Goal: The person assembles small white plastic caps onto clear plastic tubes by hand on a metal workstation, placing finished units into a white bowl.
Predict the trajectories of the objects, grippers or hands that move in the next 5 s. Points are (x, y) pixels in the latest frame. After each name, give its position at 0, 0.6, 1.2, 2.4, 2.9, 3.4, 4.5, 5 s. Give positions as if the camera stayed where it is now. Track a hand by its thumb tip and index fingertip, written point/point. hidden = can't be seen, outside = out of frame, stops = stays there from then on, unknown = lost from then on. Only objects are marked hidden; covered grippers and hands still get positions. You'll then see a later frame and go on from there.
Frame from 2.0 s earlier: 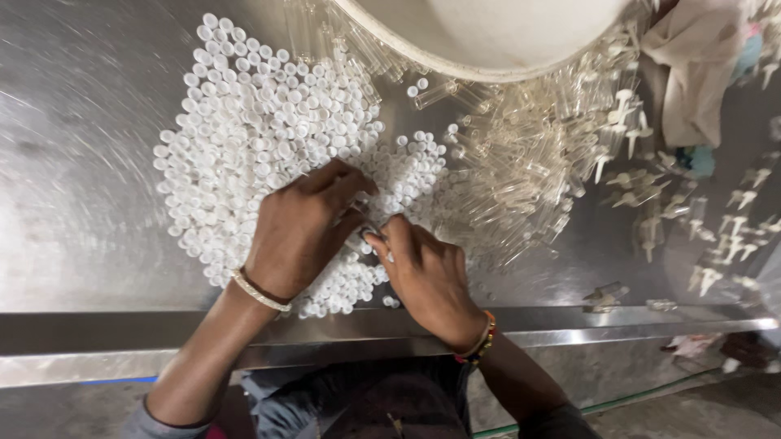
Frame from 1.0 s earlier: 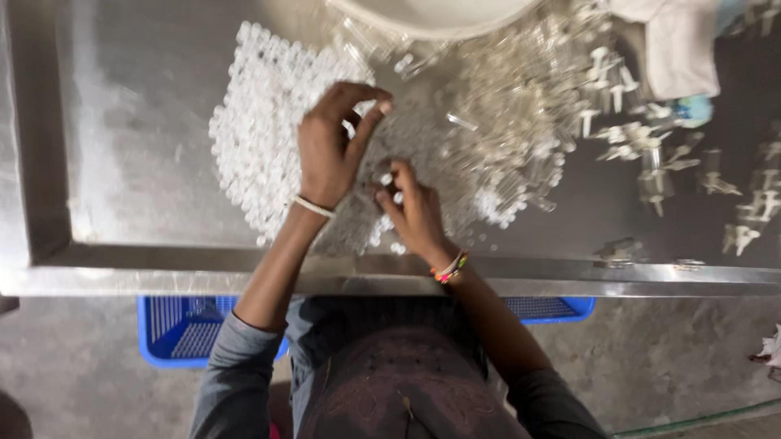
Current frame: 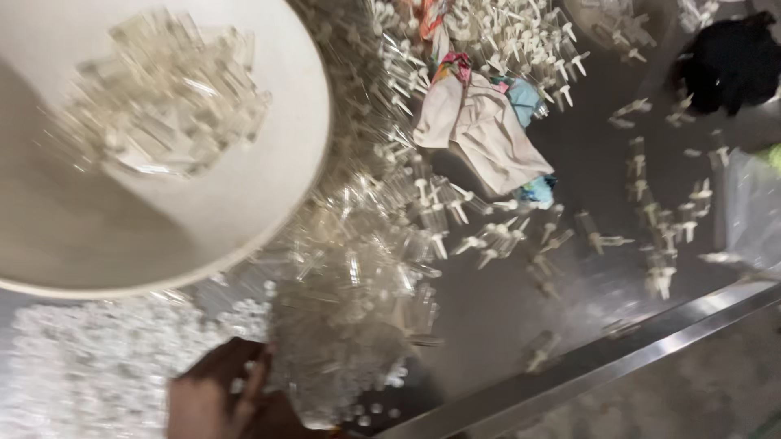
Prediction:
handful of clear tubes with white caps: hidden (472, 258) hidden hidden hidden outside hidden outside
left hand: (265, 366)/(266, 351) (281, 353)/(277, 348) (234, 356)/(237, 351) (185, 420)/(183, 405) outside outside outside/(177, 426) outside
right hand: outside/(237, 429) outside outside (300, 351)/(295, 338) (166, 344)/(171, 330) outside (267, 327)/(248, 318) outside

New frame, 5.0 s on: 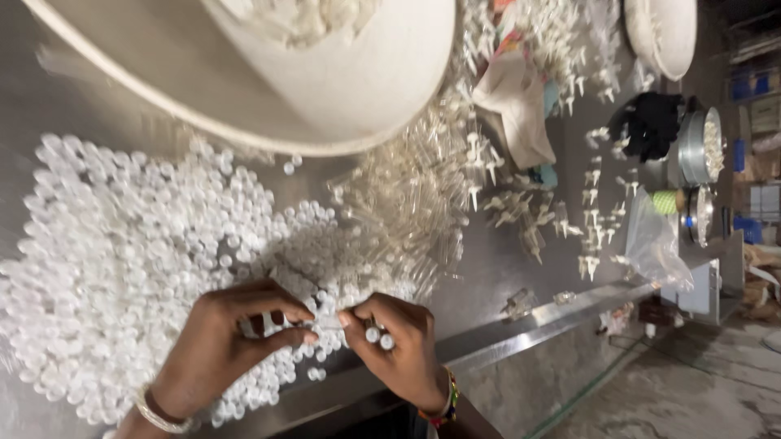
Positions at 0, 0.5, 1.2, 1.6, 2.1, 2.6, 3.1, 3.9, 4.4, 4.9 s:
handful of clear tubes with white caps: (378, 338) (378, 294) (377, 243) (354, 229) (339, 249) (356, 287) (346, 345) (334, 356) (358, 274) (321, 362)
left hand: (311, 335)/(312, 308) (256, 298)/(257, 269) (249, 276)/(245, 268) (224, 282)/(221, 272) (254, 300)/(257, 287) (291, 341)/(299, 329) (293, 342)/(288, 310) (254, 281)/(255, 270) (303, 329)/(313, 311) (283, 334)/(281, 309)
right hand: (345, 315)/(360, 322) (295, 328)/(280, 304) (376, 243)/(364, 221) (335, 226)/(343, 208) (335, 256)/(328, 227) (337, 285)/(332, 249) (313, 347)/(327, 330) (289, 331)/(312, 331) (348, 266)/(333, 243) (326, 352)/(302, 337)

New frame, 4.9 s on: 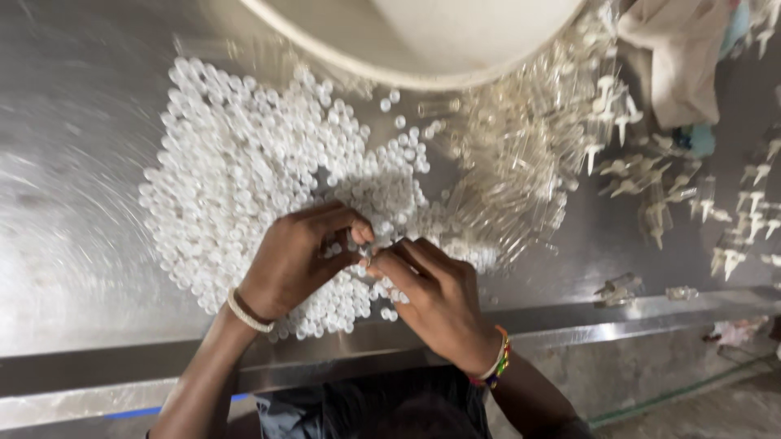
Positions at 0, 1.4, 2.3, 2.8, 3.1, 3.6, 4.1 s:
square metal plate with upright pin: hidden hidden (383, 285) (392, 292) (387, 258) (352, 248) (352, 248)
left hand: (360, 258)/(361, 233) (401, 337)/(360, 280) (395, 339)/(408, 309) (366, 232)/(387, 178) (287, 193)/(260, 135) (298, 178)/(304, 161) (327, 203)/(323, 193)
right hand: (399, 283)/(377, 262) (368, 253)/(370, 216) (419, 249)/(410, 239) (396, 294)/(386, 276) (396, 284)/(389, 267) (429, 229)/(441, 206) (199, 38)/(131, 5)

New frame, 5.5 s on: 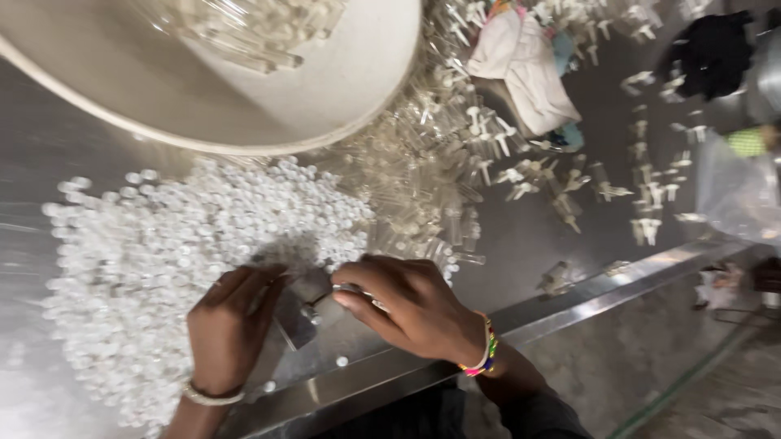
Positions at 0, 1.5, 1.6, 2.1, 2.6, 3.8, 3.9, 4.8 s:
handful of clear tubes with white caps: (372, 300) hidden hidden hidden (386, 310) hidden hidden hidden
left hand: (280, 281)/(281, 267) (236, 258)/(205, 223) (236, 263)/(219, 255) (319, 318)/(321, 290) (329, 327)/(329, 296) (284, 278)/(282, 270) (289, 277)/(288, 269) (312, 308)/(312, 267)
right hand: (353, 312)/(354, 288) (286, 292)/(299, 288) (288, 294)/(303, 295) (360, 165)/(341, 150) (355, 303)/(360, 303) (355, 213)/(358, 195) (358, 217)/(356, 198) (321, 301)/(332, 287)

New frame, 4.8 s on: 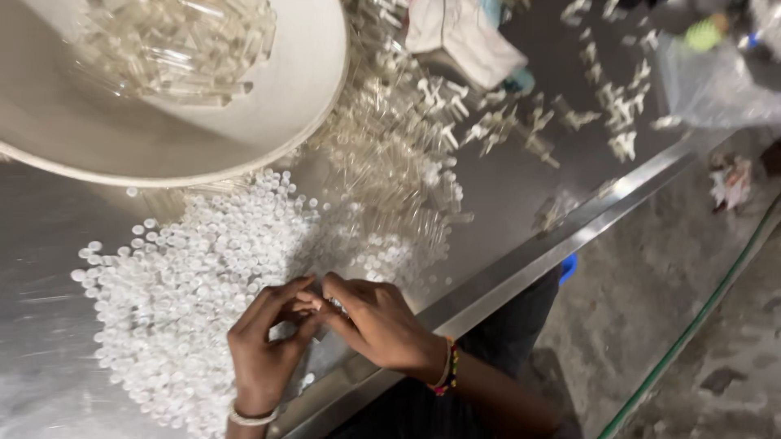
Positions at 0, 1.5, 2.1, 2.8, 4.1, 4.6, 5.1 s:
handful of clear tubes with white caps: hidden hidden (326, 311) (312, 314) (337, 298) (315, 305) (264, 256)
left hand: (316, 318)/(305, 281) (295, 308)/(293, 259) (320, 342)/(317, 299) (336, 324)/(334, 290) (339, 374)/(331, 351) (350, 377)/(343, 354) (373, 396)/(367, 368)
right hand: (317, 309)/(325, 294) (310, 312)/(305, 298) (308, 323)/(303, 302) (301, 325)/(286, 309) (322, 303)/(304, 295) (293, 322)/(289, 302) (241, 252)/(245, 246)

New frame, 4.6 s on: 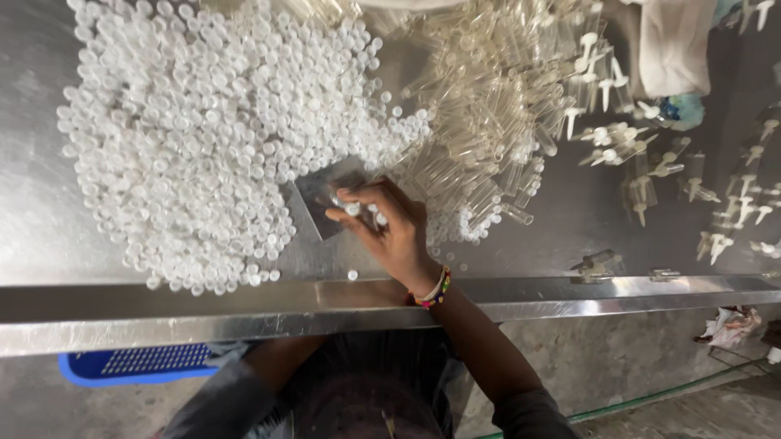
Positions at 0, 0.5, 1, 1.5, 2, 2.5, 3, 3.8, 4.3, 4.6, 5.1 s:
handful of clear tubes with white caps: (366, 212) (361, 132) (388, 167) (411, 198) (421, 219) (360, 224) (346, 216) (377, 221) (488, 147) (465, 167) (431, 195)
left hand: (352, 297)/(358, 273) (361, 326)/(370, 299) (242, 182)/(247, 162) (314, 159)/(317, 147) (340, 198)/(350, 192) (348, 210)/(341, 191) (344, 199)/(349, 177) (304, 153)/(303, 123) (306, 142)/(309, 134) (338, 183)/(351, 174) (356, 196)/(360, 177)
right hand: (335, 215)/(346, 194) (338, 112)/(350, 109) (290, 52)/(269, 19) (375, 193)/(392, 170) (381, 209)/(393, 194) (353, 209)/(372, 204) (350, 211)/(356, 194) (353, 219)/(354, 197) (461, 131)/(482, 114) (441, 97)/(406, 69) (392, 190)/(396, 168)

